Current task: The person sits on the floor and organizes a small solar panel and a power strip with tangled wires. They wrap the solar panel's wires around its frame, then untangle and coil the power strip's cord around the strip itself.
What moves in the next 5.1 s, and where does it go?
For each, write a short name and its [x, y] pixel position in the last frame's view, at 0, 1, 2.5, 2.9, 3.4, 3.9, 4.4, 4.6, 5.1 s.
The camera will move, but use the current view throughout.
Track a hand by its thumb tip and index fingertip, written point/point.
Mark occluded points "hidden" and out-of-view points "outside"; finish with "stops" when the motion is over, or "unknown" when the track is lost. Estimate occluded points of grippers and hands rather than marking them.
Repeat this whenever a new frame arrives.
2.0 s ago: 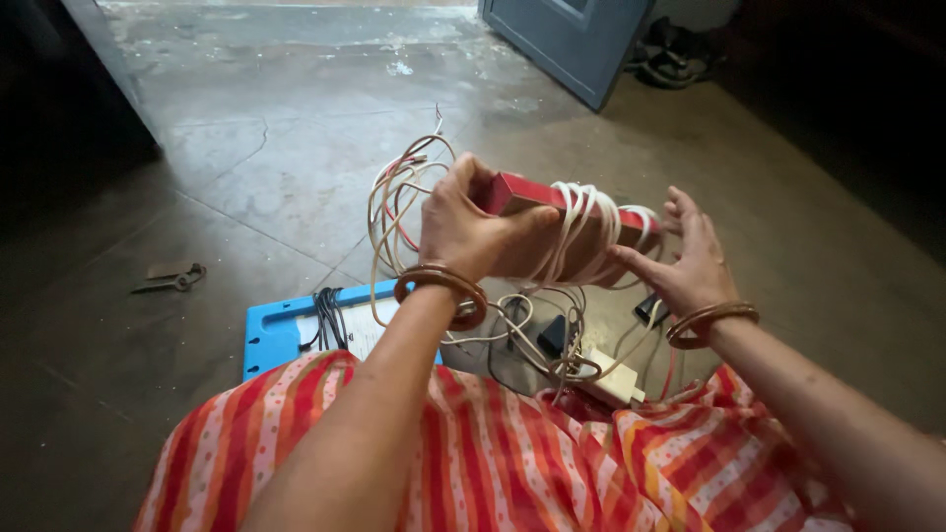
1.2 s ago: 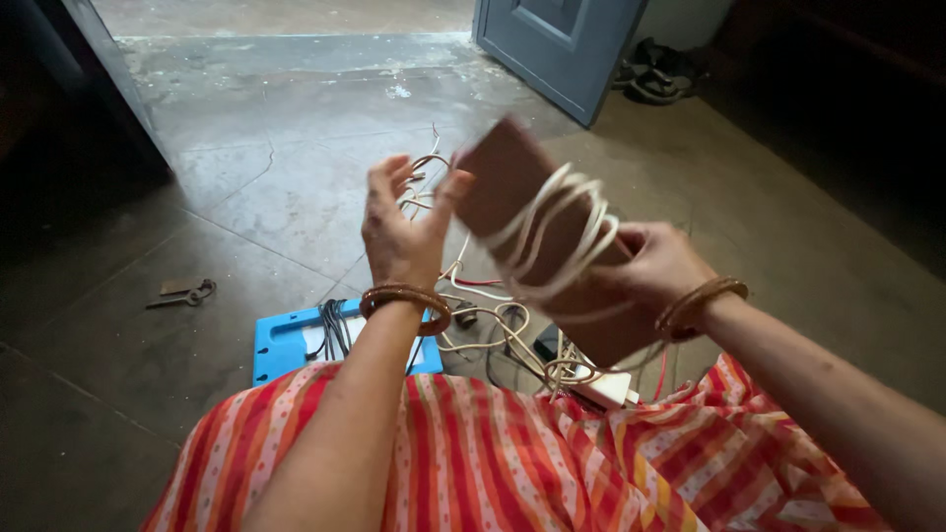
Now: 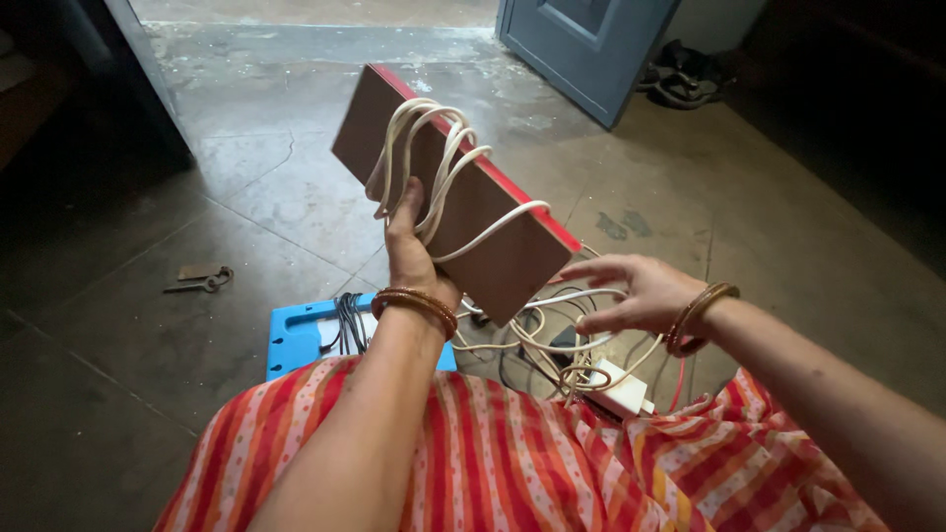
brown power strip with white sockets: [452, 195] [493, 200] [446, 187] [479, 193] [482, 197] [499, 210] [501, 216] [515, 223] [514, 234]
thick white cable: [436, 170] [501, 200] [408, 177] [468, 164] [486, 187] [502, 203] [510, 206] [517, 205] [513, 219]
left hand: [411, 180]/[440, 171] [485, 196]/[480, 176] [395, 175]/[421, 167] [433, 178]/[466, 168] [469, 190]/[472, 166] [480, 196]/[485, 175] [485, 199]/[492, 179] [495, 205]/[503, 182] [470, 185]/[497, 182]
right hand: [580, 330]/[562, 276] [568, 228]/[558, 208] [543, 304]/[542, 319] [671, 182]/[660, 198] [647, 218]/[638, 205] [560, 203]/[552, 194] [570, 179]/[570, 177] [567, 168]/[567, 166] [550, 213]/[549, 165]

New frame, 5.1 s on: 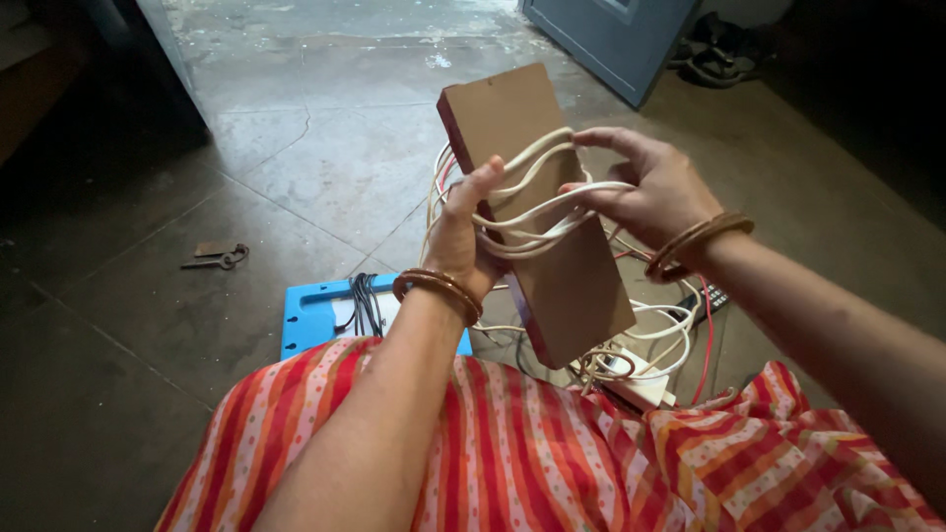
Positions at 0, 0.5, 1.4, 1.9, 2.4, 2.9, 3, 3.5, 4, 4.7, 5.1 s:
brown power strip with white sockets: [537, 216] [487, 191] [457, 163] [484, 193] [502, 204] [514, 204] [516, 199] [511, 177] [484, 206] [531, 243] [528, 246]
thick white cable: [535, 199] [494, 187] [430, 164] [477, 169] [513, 204] [519, 200] [516, 196] [526, 173] [498, 203] [528, 213] [529, 220]
left hand: [492, 161]/[519, 160] [443, 163]/[463, 157] [361, 169]/[407, 156] [397, 148]/[444, 137] [463, 151]/[486, 144] [443, 141]/[483, 136] [432, 140]/[473, 134] [457, 138]/[470, 160] [466, 166]/[480, 171] [464, 160]/[495, 158] [471, 160]/[495, 160]
right hand: [575, 194]/[575, 142] [544, 229]/[545, 219] [579, 263]/[579, 255] [700, 162]/[702, 160] [613, 199]/[598, 136] [555, 210]/[547, 159] [554, 216]/[541, 171] [527, 229]/[558, 147] [529, 267]/[523, 187] [583, 210]/[569, 197] [593, 214]/[581, 203]

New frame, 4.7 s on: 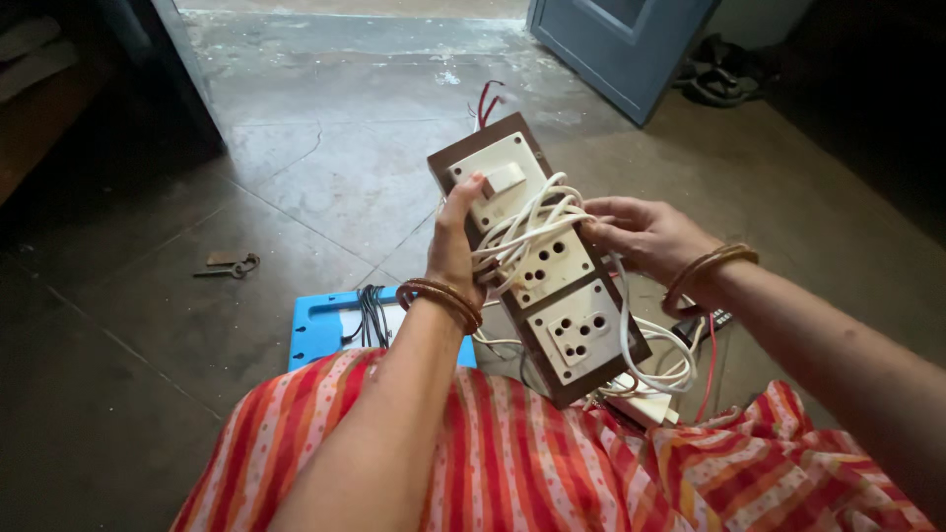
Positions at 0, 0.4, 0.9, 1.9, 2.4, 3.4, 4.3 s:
brown power strip with white sockets: [538, 259] [535, 262] [485, 207] [502, 215] [498, 209] [526, 222] [529, 227]
thick white cable: [535, 229] [536, 236] [479, 212] [490, 186] [509, 202] [521, 204] [518, 195]
left hand: [474, 178]/[504, 176] [480, 178]/[504, 178] [400, 185]/[428, 181] [400, 165]/[445, 149] [435, 158]/[456, 155] [439, 159]/[479, 151] [423, 164]/[469, 155]
right hand: [589, 227]/[575, 214] [598, 232]/[587, 220] [581, 259]/[569, 281] [699, 172]/[707, 182] [539, 241]/[548, 167] [568, 189]/[571, 196] [583, 188]/[563, 225]

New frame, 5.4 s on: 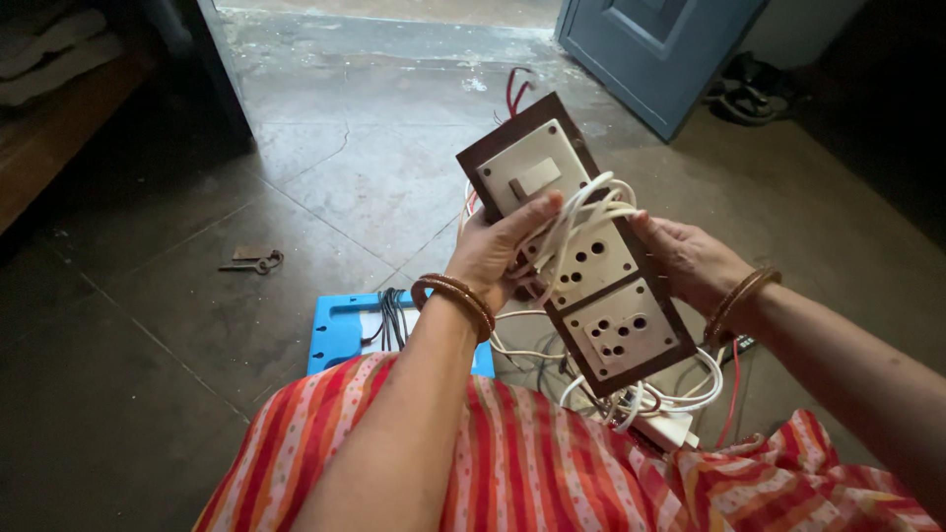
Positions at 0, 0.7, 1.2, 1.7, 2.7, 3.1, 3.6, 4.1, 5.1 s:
brown power strip with white sockets: [573, 244] [567, 239] [570, 245] [567, 234] [512, 210] [518, 207] [541, 221] [540, 220] [495, 194]
thick white cable: [579, 222] [543, 186] [551, 194] [578, 203] [483, 158] [526, 195] [557, 215] [564, 213] [462, 170]
left hand: [548, 197]/[545, 189] [474, 168]/[515, 165] [481, 164]/[535, 154] [486, 159]/[524, 155] [407, 160]/[455, 140] [452, 149]/[481, 144] [483, 157]/[511, 157] [481, 157]/[503, 155] [382, 172]/[435, 155]
right hand: [636, 213]/[607, 245] [647, 175]/[604, 217] [580, 249]/[562, 256] [615, 177]/[597, 182] [734, 194]/[716, 238] [705, 246]/[696, 223] [616, 178]/[582, 229] [626, 172]/[605, 238] [639, 275]/[658, 287]

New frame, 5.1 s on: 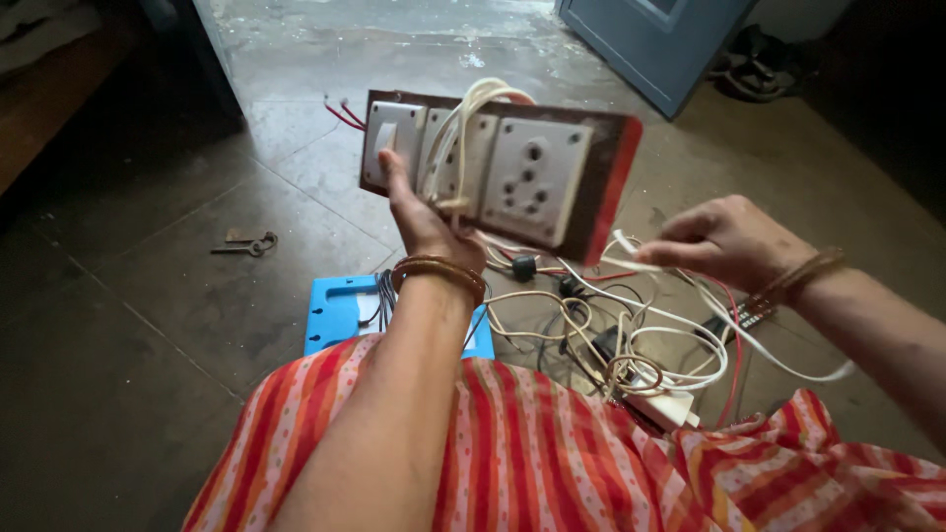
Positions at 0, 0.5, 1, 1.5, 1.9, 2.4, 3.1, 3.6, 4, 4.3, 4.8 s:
brown power strip with white sockets: [495, 173] [533, 205] [544, 205] [543, 210] [550, 209] [513, 197] [507, 196] [532, 207] [524, 194] [502, 187] [482, 188]
thick white cable: [461, 148] [544, 197] [553, 213] [557, 206] [572, 199] [558, 219] [649, 281] [626, 282] [640, 253] [640, 303] [665, 305]
left hand: [378, 150]/[433, 132] [455, 131]/[501, 139] [481, 130]/[511, 139] [488, 132]/[520, 143] [507, 136]/[512, 143] [458, 146]/[461, 157] [419, 138]/[464, 137] [481, 130]/[497, 142] [480, 135]/[485, 140] [433, 137]/[446, 154] [382, 154]/[426, 164]
right hand: [643, 256]/[661, 268] [667, 195]/[650, 215] [614, 198]/[589, 223] [619, 219]/[603, 232] [643, 185]/[628, 195] [627, 202]/[608, 222] [666, 275]/[668, 240] [622, 274]/[588, 209] [627, 218]/[612, 207] [594, 270]/[576, 262] [641, 316]/[639, 306]

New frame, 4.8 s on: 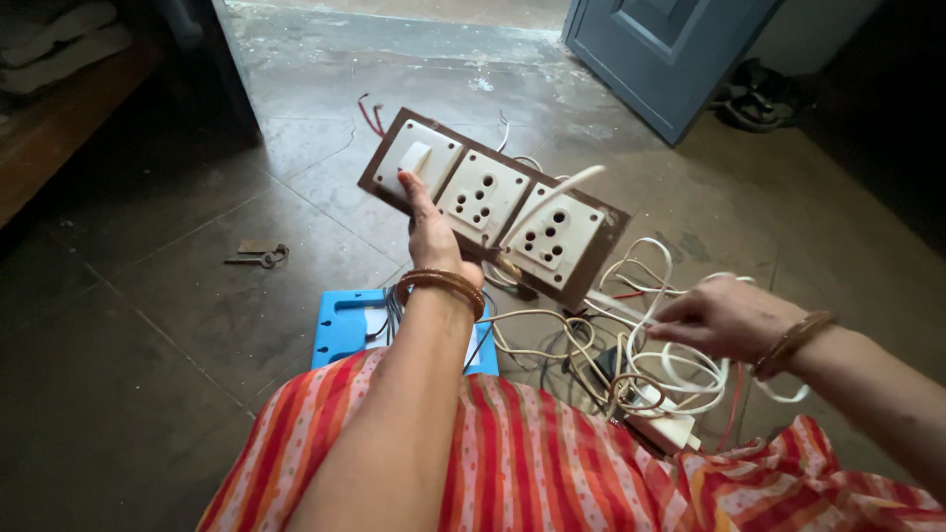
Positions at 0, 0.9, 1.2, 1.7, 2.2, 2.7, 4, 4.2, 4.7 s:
brown power strip with white sockets: [492, 207] [478, 208] [480, 209] [483, 216] [497, 238] [563, 283] [658, 350] stops
thick white cable: [658, 325] [691, 354] [729, 345] [729, 345] [729, 345] [781, 356] stops
left hand: [398, 172]/[438, 182] [387, 170]/[420, 181] [373, 182]/[420, 185] [381, 179]/[427, 187] [407, 194]/[448, 197] [515, 206]/[530, 218] [656, 288]/[646, 283] [680, 302]/[649, 289] [688, 361]/[645, 310]
right hand: [646, 335]/[644, 326] [717, 329]/[707, 317] [720, 333]/[695, 323] [599, 394]/[589, 347] [635, 447]/[608, 414] [701, 319]/[678, 334] [690, 356]/[662, 349] [694, 353]/[668, 345] [688, 355]/[669, 351]

